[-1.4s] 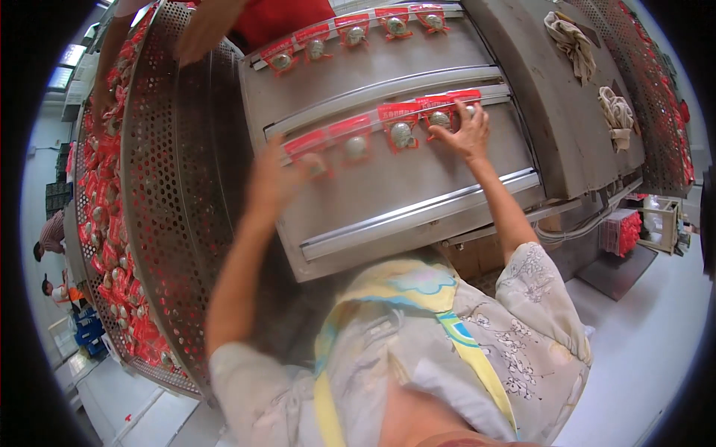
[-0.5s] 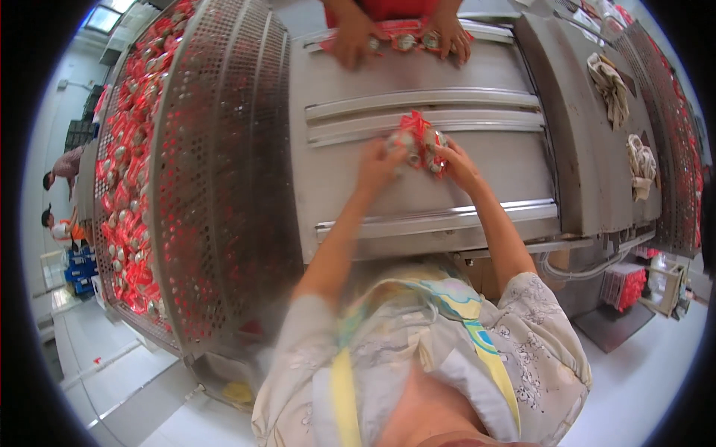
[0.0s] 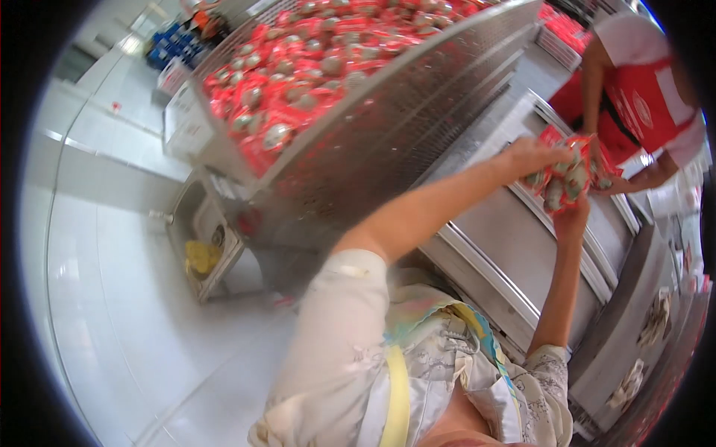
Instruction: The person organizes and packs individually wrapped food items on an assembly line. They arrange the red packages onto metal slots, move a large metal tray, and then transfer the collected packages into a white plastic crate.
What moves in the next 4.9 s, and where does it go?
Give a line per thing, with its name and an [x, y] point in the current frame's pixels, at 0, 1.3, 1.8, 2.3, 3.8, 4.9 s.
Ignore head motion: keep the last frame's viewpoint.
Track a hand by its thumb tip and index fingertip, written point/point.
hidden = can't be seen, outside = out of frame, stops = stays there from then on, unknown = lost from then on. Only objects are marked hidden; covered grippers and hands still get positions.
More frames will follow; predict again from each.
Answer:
bunch of vacuum-sealed red egg packets: [563, 173] [292, 123] [306, 120] [273, 124] hidden hidden
left hand: [565, 157]/[553, 168] [267, 103]/[273, 82] [283, 108]/[284, 99] [271, 97]/[260, 76] [389, 435]/outside [378, 429]/[376, 438]
right hand: [580, 192]/[565, 175] [294, 143]/[280, 135] [285, 160]/[290, 151] [441, 225]/[447, 214] [351, 442]/outside [363, 433]/[365, 433]

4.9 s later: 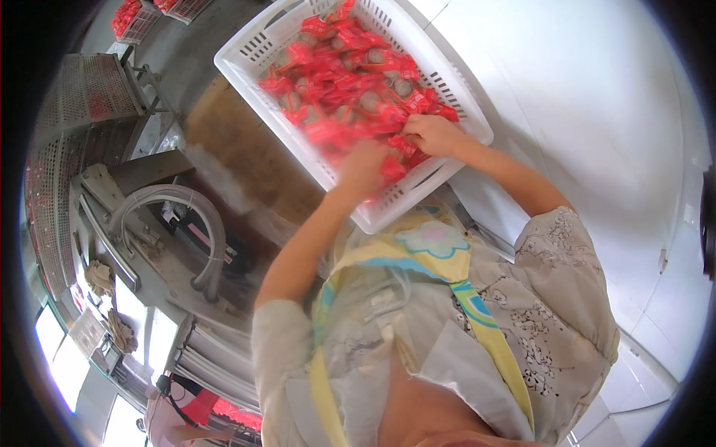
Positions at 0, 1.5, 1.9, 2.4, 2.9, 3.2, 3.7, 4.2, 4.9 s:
bunch of loose red egg packets: [386, 165] [376, 182] [372, 171] [347, 212] [258, 385] [265, 406] [263, 396] [268, 400] hidden
bunch of loose red egg packets: [412, 136] [412, 108] [426, 74] [397, 63] [202, 323] [228, 382] [237, 383] stops
red and clear egg packet: hidden hidden hidden hidden hidden hidden hidden [277, 414] [298, 420]
left hand: [383, 173]/[387, 146] [369, 186]/[372, 170] [360, 172]/[361, 162] [334, 223]/[329, 213] [266, 390]/[257, 392] [271, 406]/[264, 409] [270, 393]/[260, 404] [280, 404]/[275, 417] [298, 421]/[293, 420]
right hand: [411, 145]/[408, 141] [416, 106]/[419, 106] [433, 74]/[430, 69] [399, 58]/[398, 54] [193, 334]/[191, 328] [224, 389]/[222, 386] [243, 388]/[227, 385] [226, 387]/[214, 377] [291, 412]/[290, 414]

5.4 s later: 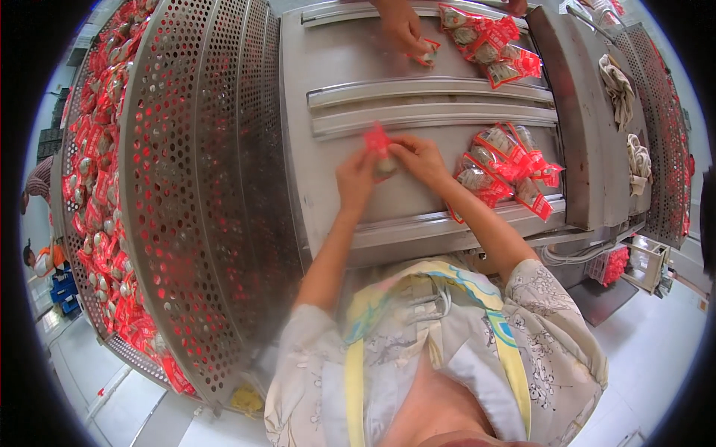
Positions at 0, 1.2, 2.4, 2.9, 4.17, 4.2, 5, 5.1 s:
red and clear egg packet: [380, 154] [360, 145] [354, 141] stops
red and clear egg packet: hidden hidden [430, 179] [419, 166] [409, 132] stops
red and clear egg packet: hidden hidden [482, 181] [482, 181] hidden hidden [451, 180] [441, 188]
left hand: [372, 155]/[374, 152] [336, 148]/[336, 154] [424, 199]/[418, 187] [403, 163]/[402, 161] [418, 162]/[409, 141] [420, 164]/[417, 143] [453, 196]/[454, 204] [443, 194]/[444, 202]
right hand: [391, 145]/[387, 142] [369, 115]/[378, 110] [433, 192]/[435, 181] [426, 165]/[423, 166] [431, 125]/[432, 129] [433, 121]/[437, 121] [463, 195]/[469, 193] [452, 199]/[459, 197]

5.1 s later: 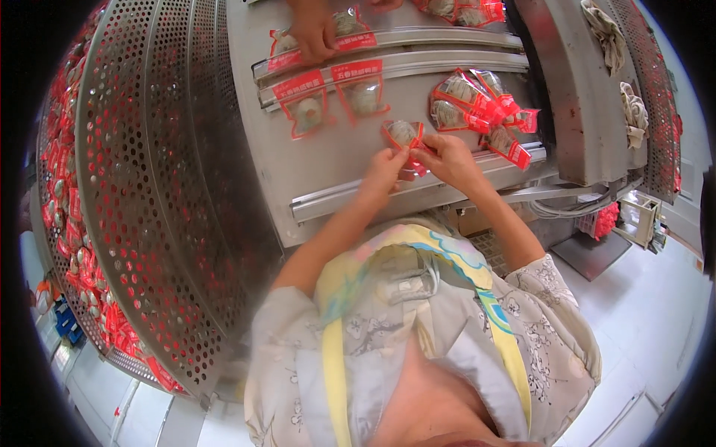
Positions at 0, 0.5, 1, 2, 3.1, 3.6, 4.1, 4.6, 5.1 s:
red and clear egg packet: [405, 143] [381, 166] [321, 159] [323, 175] [316, 178] stops
red and clear egg packet: [453, 115] [453, 115] [453, 115] [452, 115] [414, 150] [373, 140] [369, 147] [370, 157] [373, 162]
left hand: [408, 149]/[411, 158] [377, 176]/[376, 178] [309, 185]/[298, 181] [332, 212]/[327, 197] [416, 163]/[413, 159] [360, 167]/[350, 144] [352, 174]/[339, 152] [349, 170]/[341, 158] [388, 197]/[385, 180]
right hand: [417, 153]/[426, 150] [389, 167]/[392, 179] [342, 168]/[353, 166] [461, 127]/[470, 114] [421, 151]/[426, 164] [392, 154]/[400, 151] [390, 166]/[400, 157] [395, 164]/[399, 159] [476, 112]/[486, 106]

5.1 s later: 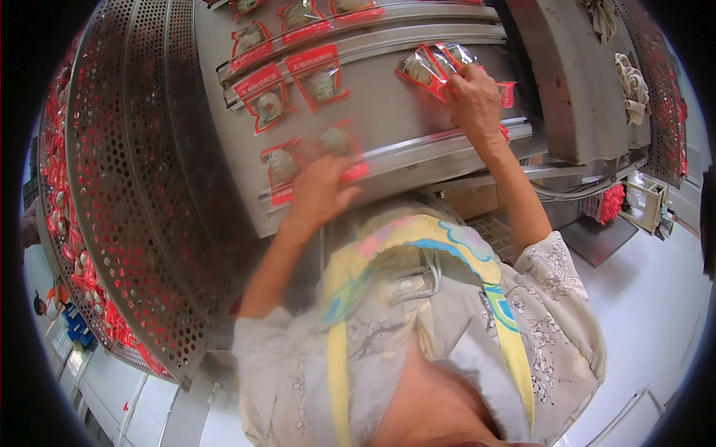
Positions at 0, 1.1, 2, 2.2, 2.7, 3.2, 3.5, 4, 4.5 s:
red and clear egg packet: [423, 74] [381, 117] [390, 131] stops
red and clear egg packet: hidden [444, 72] [444, 72] [444, 72] [451, 71] [400, 49] [382, 74] [381, 73] [379, 64]
left hand: [354, 183]/[349, 166] [369, 138]/[358, 121] [385, 159]/[382, 146] [386, 168]/[391, 152] [438, 82]/[446, 69] [391, 51]/[391, 50] [364, 68]/[367, 77] [359, 71]/[369, 77] [393, 98]/[384, 64]
right hand: [443, 88]/[453, 81] [404, 129]/[413, 130] [424, 131]/[429, 125] [469, 97]/[470, 91] [447, 43]/[436, 36] [421, 58]/[412, 56] [395, 58]/[398, 70] [392, 55]/[393, 68] [400, 49]/[404, 50]

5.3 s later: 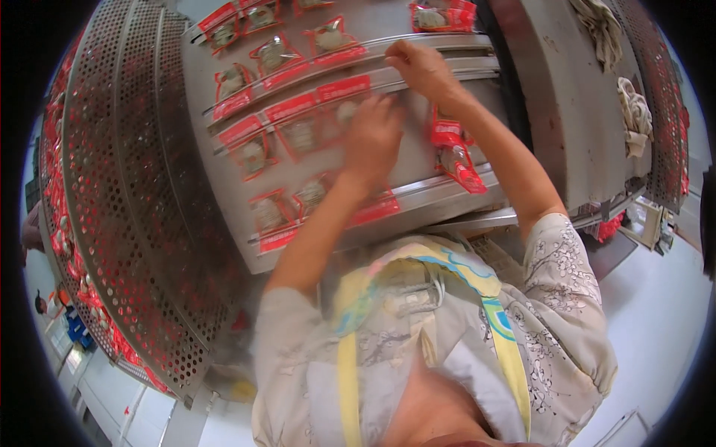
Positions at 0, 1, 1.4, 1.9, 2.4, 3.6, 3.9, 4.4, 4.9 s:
red and clear egg packet: [446, 125] [428, 93] [415, 113] [411, 95] [397, 87] stops
red and clear egg packet: [478, 138] [478, 138] [478, 138] [478, 138] [480, 129] [465, 97] [456, 85] [457, 79] [450, 72]
left hand: [392, 130]/[396, 108] [414, 96]/[410, 94] [387, 109]/[394, 113] [421, 126]/[418, 98] [442, 134]/[453, 115] [432, 99]/[437, 102] [435, 91]/[432, 92] [460, 100]/[444, 87] [442, 169]/[440, 177]
right hand: [391, 62]/[395, 58] [434, 84]/[428, 86] [421, 97]/[427, 106] [427, 84]/[426, 91] [473, 88]/[466, 77] [463, 89]/[466, 99] [451, 73]/[454, 84] [450, 71]/[449, 80] [440, 50]/[449, 45]

